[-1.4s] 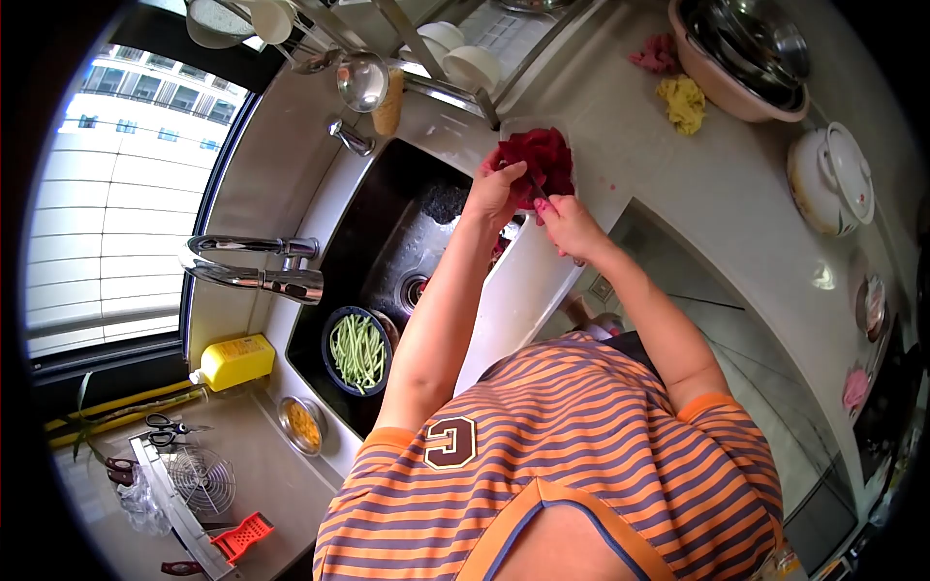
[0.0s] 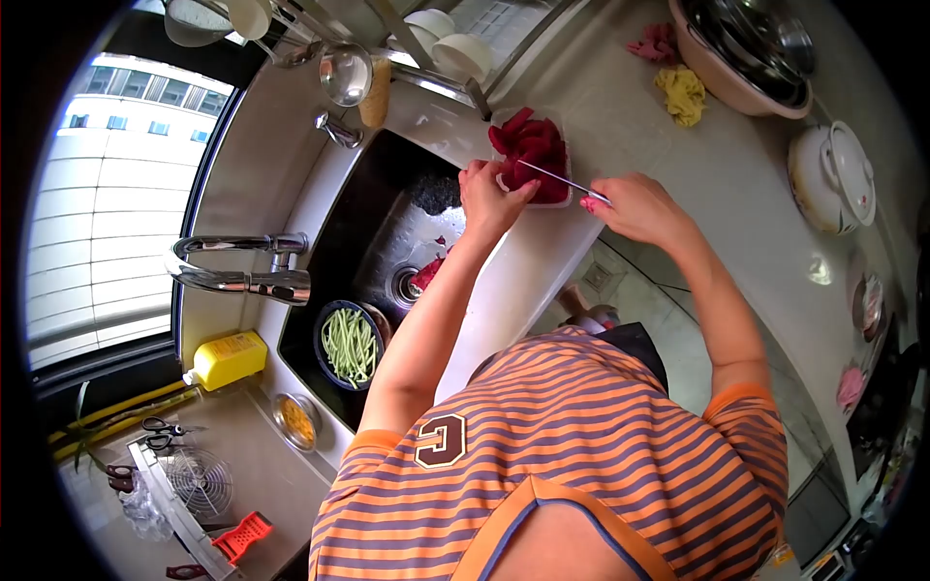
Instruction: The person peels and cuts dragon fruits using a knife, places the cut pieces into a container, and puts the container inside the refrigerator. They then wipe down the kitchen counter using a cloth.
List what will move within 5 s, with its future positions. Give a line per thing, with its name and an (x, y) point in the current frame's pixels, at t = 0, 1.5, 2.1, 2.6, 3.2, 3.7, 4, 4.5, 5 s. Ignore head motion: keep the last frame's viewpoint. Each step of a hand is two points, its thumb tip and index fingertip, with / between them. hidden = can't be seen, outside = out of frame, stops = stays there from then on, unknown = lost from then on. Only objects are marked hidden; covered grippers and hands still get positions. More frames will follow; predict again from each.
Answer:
small steel knife: (567, 182) (560, 162) (548, 171) (580, 143) (466, 206) (390, 265) (376, 293) (387, 296) (393, 281)
chrome faucet handle: (283, 261) (283, 261) (283, 261) (283, 261) (283, 261) (275, 279) (276, 274) stops
left hand: (529, 185)/(508, 168) (522, 160)/(524, 147) (521, 172)/(529, 160) (487, 160)/(479, 137) (380, 263)/(380, 259) (288, 277)/(281, 276) (294, 287)/(282, 281) (366, 286)/(370, 290) (372, 269)/(383, 270)
right hand: (589, 203)/(609, 205) (579, 186)/(596, 188) (565, 189)/(583, 192) (587, 156)/(606, 167) (485, 227)/(495, 225) (396, 281)/(402, 291) (372, 291)/(376, 306) (361, 283)/(364, 286) (397, 292)/(397, 299)

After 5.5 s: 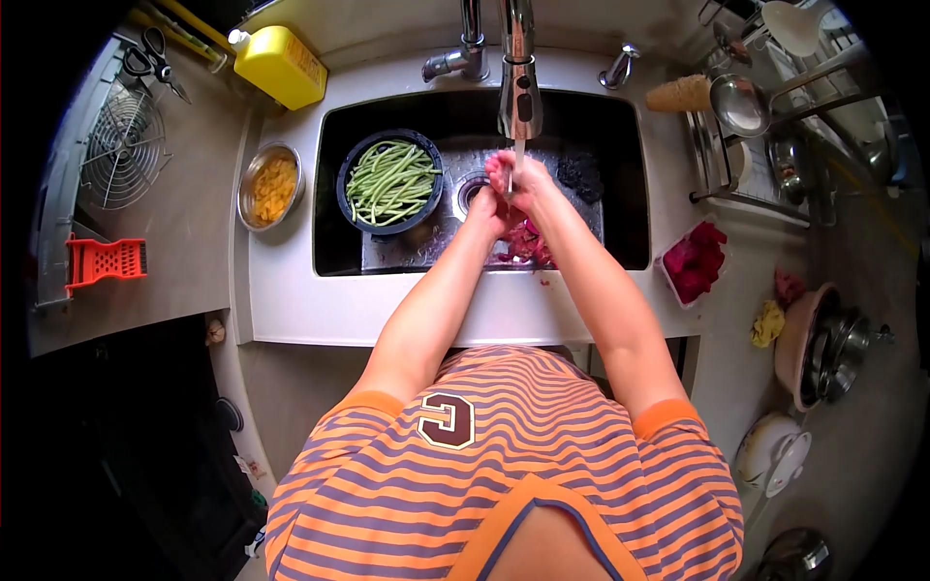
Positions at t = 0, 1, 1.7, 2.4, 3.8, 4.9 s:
small steel knife: (509, 187) (531, 205) (533, 191) (535, 176) (514, 189) (548, 212)
left hand: (506, 173)/(509, 171) (510, 176)/(519, 181) (523, 150)/(530, 157) (515, 192)/(506, 171) (445, 115)/(440, 127) (456, 70)/(436, 60)
right hand: (500, 148)/(495, 158) (533, 207)/(526, 232) (518, 156)/(516, 167) (534, 201)/(539, 204) (519, 206)/(524, 206) (555, 228)/(560, 220)

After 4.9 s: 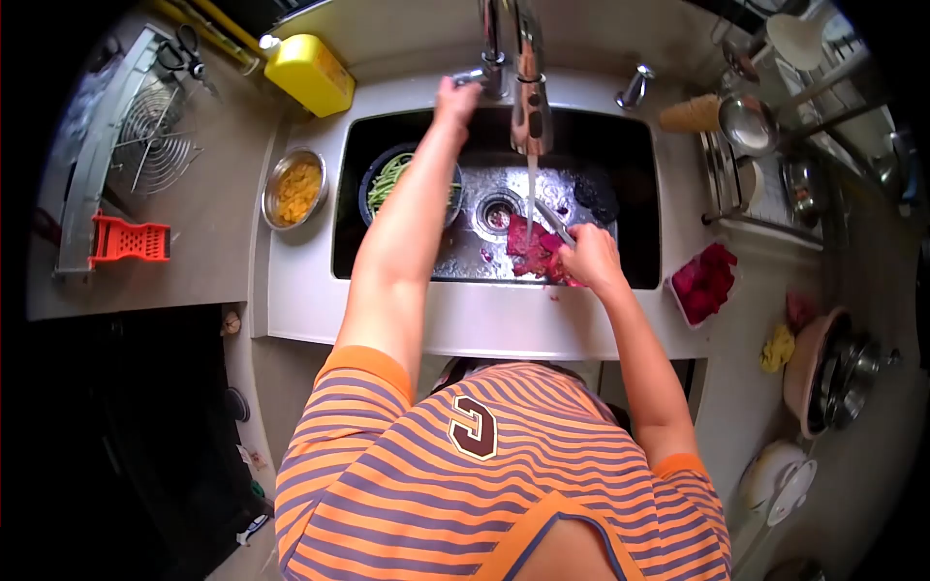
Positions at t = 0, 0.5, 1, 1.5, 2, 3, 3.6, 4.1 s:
small steel knife: (559, 228) (536, 224) (341, 160) hidden hidden hidden hidden hidden
left hand: (477, 87)/(458, 77) (499, 169)/(495, 163) (350, 196)/(352, 188) unknown
right hand: (566, 244)/(571, 237) (550, 243)/(558, 224) (505, 224)/(518, 190) (517, 261)/(513, 250) (531, 269)/(528, 260) (523, 280)/(521, 272) (747, 319)/(746, 315) (788, 295)/(791, 304)

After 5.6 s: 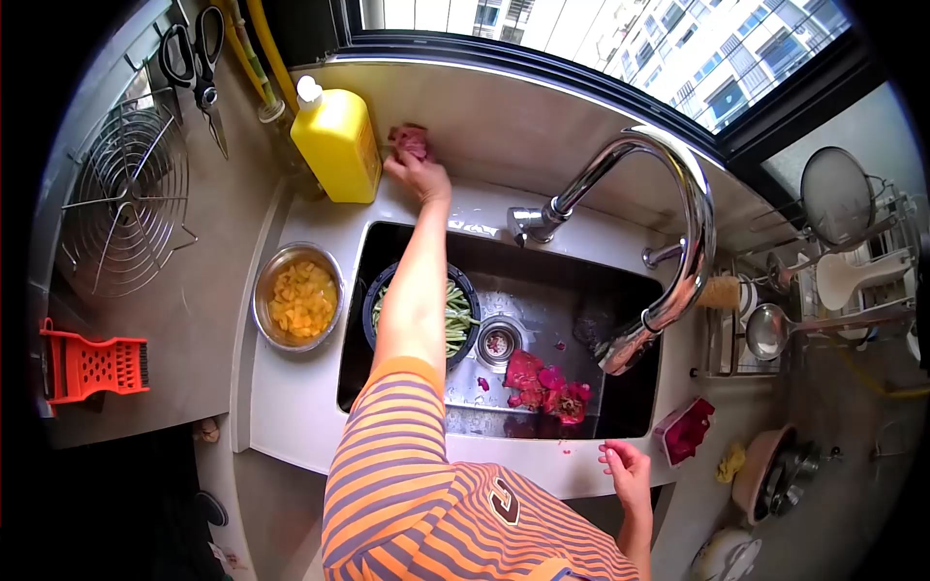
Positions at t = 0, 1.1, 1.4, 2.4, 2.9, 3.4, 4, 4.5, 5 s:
pink cleaning cloth: (410, 142) (399, 175) (511, 200) (604, 175) (591, 206) (573, 275) (512, 442) (617, 456) (626, 463)
left hand: (426, 151)/(406, 132) (416, 177)/(405, 175) (506, 211)/(515, 199) (615, 175)/(595, 161) (597, 228)/(594, 209) (572, 293)/(573, 278) (520, 462)/(527, 446) (614, 461)/(629, 450) (670, 431)/(667, 415)
right hand: (607, 452)/(604, 445) (588, 435)/(589, 422) (579, 431)/(580, 417) (606, 432)/(607, 419) (614, 437)/(617, 423) (630, 463)/(634, 452) (614, 489)/(614, 480) (691, 473)/(693, 471) (694, 456)/(694, 452)

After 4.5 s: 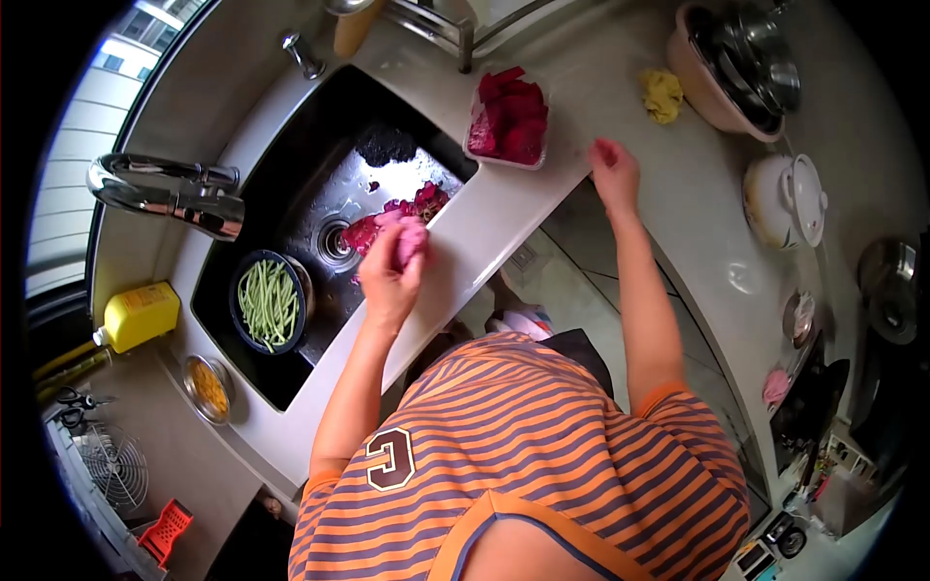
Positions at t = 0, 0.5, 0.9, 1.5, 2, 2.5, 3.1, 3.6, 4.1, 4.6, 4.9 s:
pink cleaning cloth: (405, 240) (449, 226) (449, 226) (449, 226) (449, 226) (449, 226) (422, 232) (382, 269) (379, 293) hidden hidden
left hand: (414, 245)/(406, 223) (466, 146)/(454, 136) (470, 127)/(458, 114) (496, 106)/(480, 87) (516, 137)/(520, 120) (446, 106)/(430, 84) (426, 264)/(404, 225) (373, 290)/(371, 269) (384, 329)/(380, 316) (363, 282)/(357, 281) (391, 231)/(382, 213)
right hand: (590, 147)/(596, 141) (543, 132)/(549, 127) (545, 119)/(552, 120) (557, 129)/(566, 125) (539, 142)/(539, 129) (572, 102)/(577, 86) (444, 239)/(438, 229) (384, 268)/(376, 250) (401, 311)/(389, 304) (589, 131)/(614, 96) (612, 128)/(619, 109)

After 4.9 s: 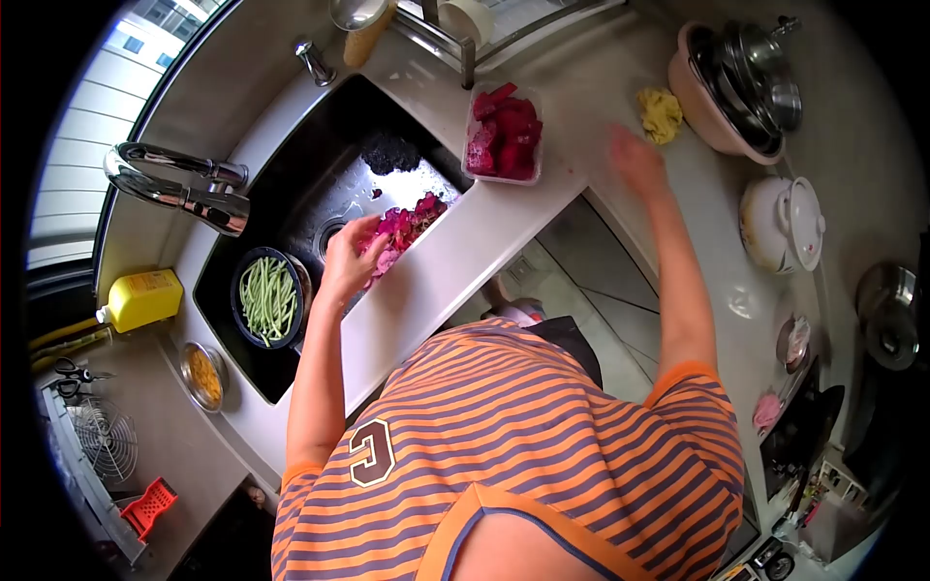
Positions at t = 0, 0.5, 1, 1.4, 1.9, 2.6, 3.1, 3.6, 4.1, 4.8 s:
clear plastic container of dragon fruit: (503, 135) (503, 135) (503, 135) (503, 135) (503, 135) (503, 135) (494, 169) (486, 203) (636, 453) (713, 518)
clear plastic lid: hidden (479, 136) (507, 126) (505, 132) (510, 146) (510, 148) (499, 162) (490, 197) (648, 461) (716, 525)
left hand: (386, 238)/(379, 220) (455, 120)/(446, 107) (484, 106)/(465, 82) (486, 97)/(482, 91) (485, 118)/(478, 91) (492, 113)/(487, 90) (445, 156)/(423, 145) (443, 176)/(459, 176) (659, 435)/(652, 420) (737, 512)/(724, 516)
right hand: (607, 147)/(615, 128) (518, 145)/(519, 137) (541, 108)/(545, 79) (539, 106)/(542, 85) (524, 131)/(543, 106) (523, 151)/(542, 118) (523, 138)/(546, 127) (555, 203)/(553, 207) (690, 471)/(680, 454) (685, 563)/(684, 552)

